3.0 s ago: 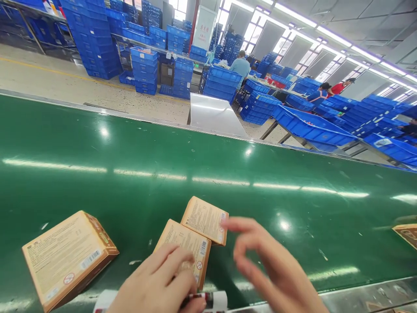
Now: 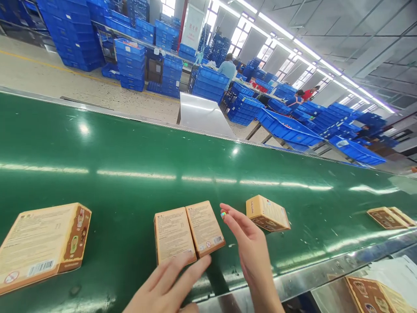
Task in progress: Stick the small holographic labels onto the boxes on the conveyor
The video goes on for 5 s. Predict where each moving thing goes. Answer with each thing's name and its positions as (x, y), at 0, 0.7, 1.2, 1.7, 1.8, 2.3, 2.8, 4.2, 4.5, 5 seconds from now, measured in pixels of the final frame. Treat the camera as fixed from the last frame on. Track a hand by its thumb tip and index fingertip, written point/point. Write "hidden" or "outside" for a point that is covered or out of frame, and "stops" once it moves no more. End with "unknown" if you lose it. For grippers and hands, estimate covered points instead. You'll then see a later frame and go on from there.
white sheet of holographic labels: hidden (223, 304) (241, 302) (216, 294) (216, 294) (244, 307) (256, 300) (227, 296) (234, 298) (224, 303)
small holographic label: (223, 214) (228, 213) (244, 213) hidden hidden hidden hidden hidden hidden hidden
small holographic label: hidden hidden hidden hidden hidden hidden hidden (240, 214) (244, 213) (270, 214)
left hand: (206, 296)/(185, 308) (226, 285)/(212, 290) (224, 302)/(216, 302) (202, 284)/(201, 300) (201, 279)/(201, 295) (237, 299)/(234, 300) (247, 289)/(248, 297) (214, 278)/(211, 285) (223, 280)/(222, 284) (219, 292)/(216, 292)
right hand: (224, 218)/(221, 220) (228, 211)/(227, 214) (250, 239)/(246, 224) (243, 278)/(227, 282) (247, 279)/(234, 284) (252, 213)/(250, 221) (257, 211)/(258, 213) (235, 208)/(232, 216) (238, 209)/(237, 212) (238, 282)/(230, 270)

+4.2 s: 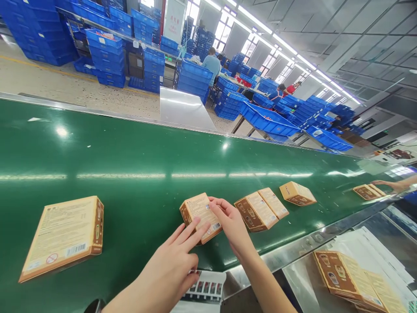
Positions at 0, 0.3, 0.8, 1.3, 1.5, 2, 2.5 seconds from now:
white sheet of holographic labels: (205, 288) (212, 289) (193, 296) (171, 289) (186, 292) (191, 298) (209, 290)
small holographic label: (208, 206) (214, 204) (228, 203) (228, 203) (228, 203) (228, 203) hidden
small holographic label: hidden hidden hidden hidden (190, 208) (180, 207) (197, 205)
left hand: (193, 272)/(190, 280) (202, 272)/(200, 276) (191, 286)/(189, 287) (163, 273)/(160, 296) (160, 277)/(158, 292) (184, 283)/(173, 288) (192, 272)/(189, 282)
right hand: (209, 201)/(209, 209) (214, 201)/(215, 205) (204, 274)/(199, 263) (192, 274)/(178, 278) (191, 226)/(193, 230) (182, 204)/(183, 212) (211, 202)/(211, 198)

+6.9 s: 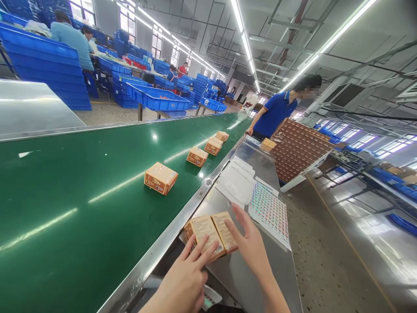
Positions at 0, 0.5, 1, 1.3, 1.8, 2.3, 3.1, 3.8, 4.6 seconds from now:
white sheet of holographic labels: (210, 298) (223, 300) (221, 299) (221, 300) outside (214, 302) (225, 289) (212, 276) outside
tan and brown printed box: (226, 231) (229, 231) (226, 228) (225, 228) (228, 225) (221, 196) (196, 169) stops
small holographic label: hidden (238, 215) (229, 219) (227, 220) (229, 218) hidden hidden hidden hidden
small holographic label: hidden hidden hidden hidden hidden hidden hidden (213, 258) (221, 220)
left hand: (205, 295)/(205, 286) (224, 293)/(219, 279) (224, 290)/(220, 273) (222, 287)/(221, 274) (221, 303)/(217, 293) (213, 305)/(213, 296) (207, 280)/(209, 283) (213, 258)/(207, 268) (214, 293)/(210, 301)
right hand: (224, 218)/(227, 207) (239, 214)/(240, 216) (231, 217)/(228, 218) (228, 218)/(228, 220) (231, 230)/(235, 219) (225, 210)/(241, 192) (203, 207)/(198, 194) (221, 254)/(215, 263) (226, 218)/(222, 223)

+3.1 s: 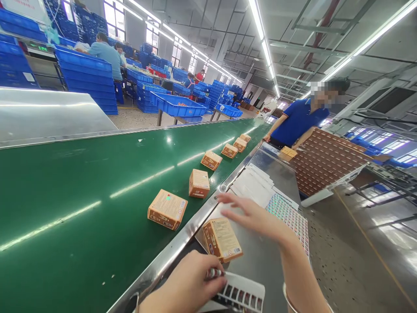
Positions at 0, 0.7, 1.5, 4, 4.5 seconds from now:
white sheet of holographic labels: (238, 293) (227, 276) outside hidden hidden
tan and brown printed box: (222, 239) (222, 239) (221, 237) (171, 185) (171, 185)
small holographic label: hidden (228, 259) (235, 225) hidden hidden
left hand: (220, 281)/(222, 285) (228, 259)/(221, 269) (227, 296)/(222, 302) unknown
right hand: (219, 210)/(213, 197) (237, 256)/(230, 264) (241, 224)/(236, 229) unknown

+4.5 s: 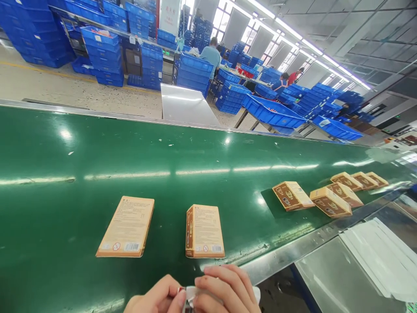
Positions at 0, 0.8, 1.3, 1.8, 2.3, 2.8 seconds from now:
white sheet of holographic labels: hidden (226, 302) (240, 300) (240, 269) (239, 278) hidden
small holographic label: hidden (233, 211) (241, 208) (254, 206) (254, 206) hidden
small holographic label: hidden hidden hidden hidden (228, 253) (245, 200)

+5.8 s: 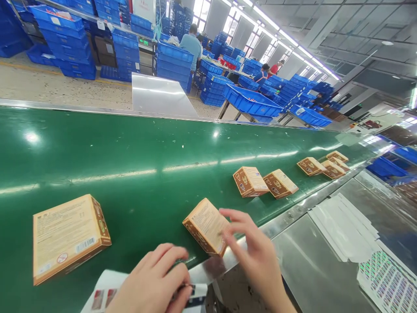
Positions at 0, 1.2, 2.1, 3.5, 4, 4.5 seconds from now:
white sheet of holographic labels: (189, 296) (210, 272) (182, 275) (144, 282) (147, 283) (155, 279)
small holographic label: hidden hidden hidden hidden (135, 183) (152, 200)
left hand: (187, 277)/(185, 290) (209, 249)/(211, 262) (170, 256)/(173, 268) (134, 274)/(129, 297) (120, 289)/(114, 301) (142, 267)/(137, 282)
right hand: (223, 232)/(221, 238) (228, 239)/(225, 231) (182, 187)/(185, 196) (156, 264)/(147, 275) (133, 208)/(136, 187) (149, 197)/(155, 205)

